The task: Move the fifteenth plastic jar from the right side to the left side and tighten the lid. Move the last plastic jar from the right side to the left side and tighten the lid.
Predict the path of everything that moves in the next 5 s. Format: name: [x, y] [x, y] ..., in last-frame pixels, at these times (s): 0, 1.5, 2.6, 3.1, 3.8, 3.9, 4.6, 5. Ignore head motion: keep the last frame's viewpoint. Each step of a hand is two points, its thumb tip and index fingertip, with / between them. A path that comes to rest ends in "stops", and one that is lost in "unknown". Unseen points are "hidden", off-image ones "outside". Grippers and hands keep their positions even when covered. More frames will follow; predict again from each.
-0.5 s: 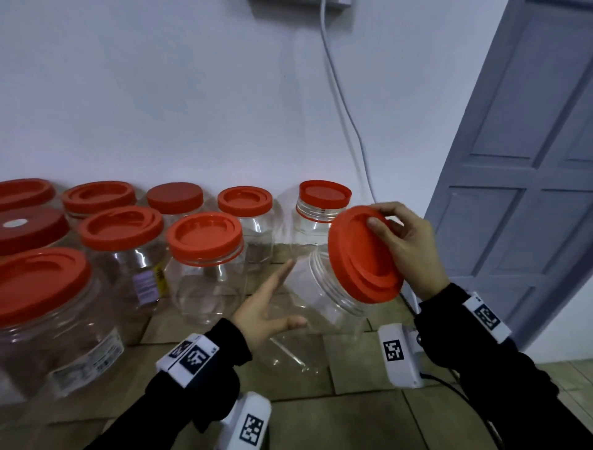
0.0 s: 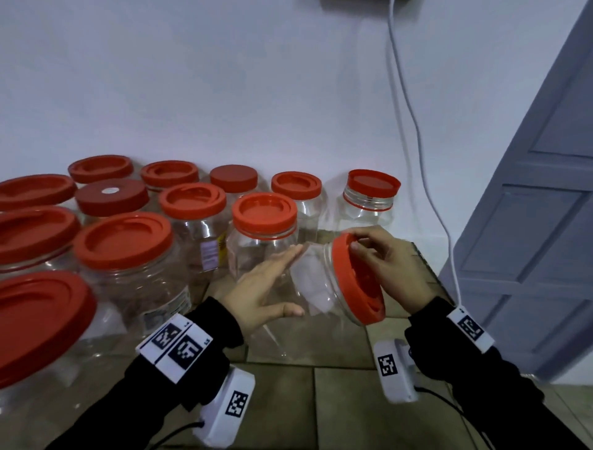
clear plastic jar: [298, 292] [288, 309] [279, 304] [234, 316] [222, 316] stops
orange-red jar lid: [358, 278] [341, 298] [330, 293] [232, 262] [224, 263] stops
clear plastic jar with red neck ring: [366, 212] [366, 212] [366, 212] [366, 212] [366, 212] [366, 212] [369, 230] [381, 264]
red jar lid: [373, 182] [373, 182] [373, 182] [373, 182] [373, 182] [373, 182] [396, 194] [429, 228]
left hand: [311, 310]/[306, 241] [291, 333]/[287, 257] [283, 337]/[272, 257] [220, 326]/[171, 265] [369, 244]/[351, 201] [375, 233]/[352, 197] [374, 241]/[343, 210] [383, 299]/[345, 234]
right hand: [349, 245]/[342, 233] [332, 353]/[332, 245] [306, 286]/[327, 258] [250, 311]/[265, 251] [373, 254]/[367, 227] [379, 231]/[377, 204] [393, 216]/[393, 204] [465, 195]/[446, 190]

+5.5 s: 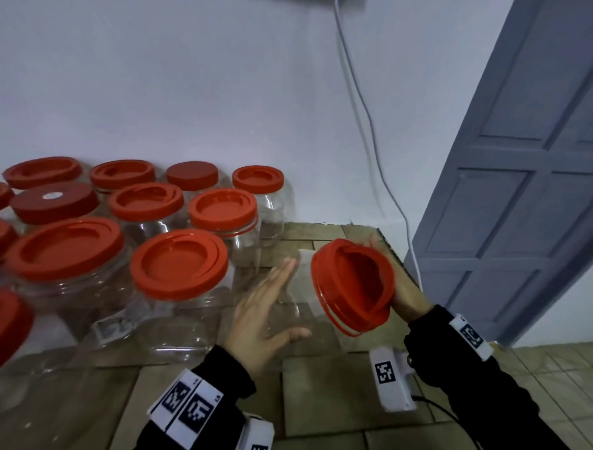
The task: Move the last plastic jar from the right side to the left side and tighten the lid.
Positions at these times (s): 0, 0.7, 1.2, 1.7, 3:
clear plastic jar with red neck ring: [306, 302] [292, 312] [302, 314] [305, 313] [248, 435]
red jar lid: [353, 283] [344, 302] [357, 307] [352, 301] [270, 360]
left hand: [317, 330]/[294, 254] [299, 336]/[292, 261] [313, 347]/[304, 267] [313, 347]/[300, 266] outside/[200, 347]
right hand: [370, 241]/[346, 246] [351, 356]/[330, 246] [328, 308]/[340, 250] [335, 302]/[345, 258] outside/[313, 328]

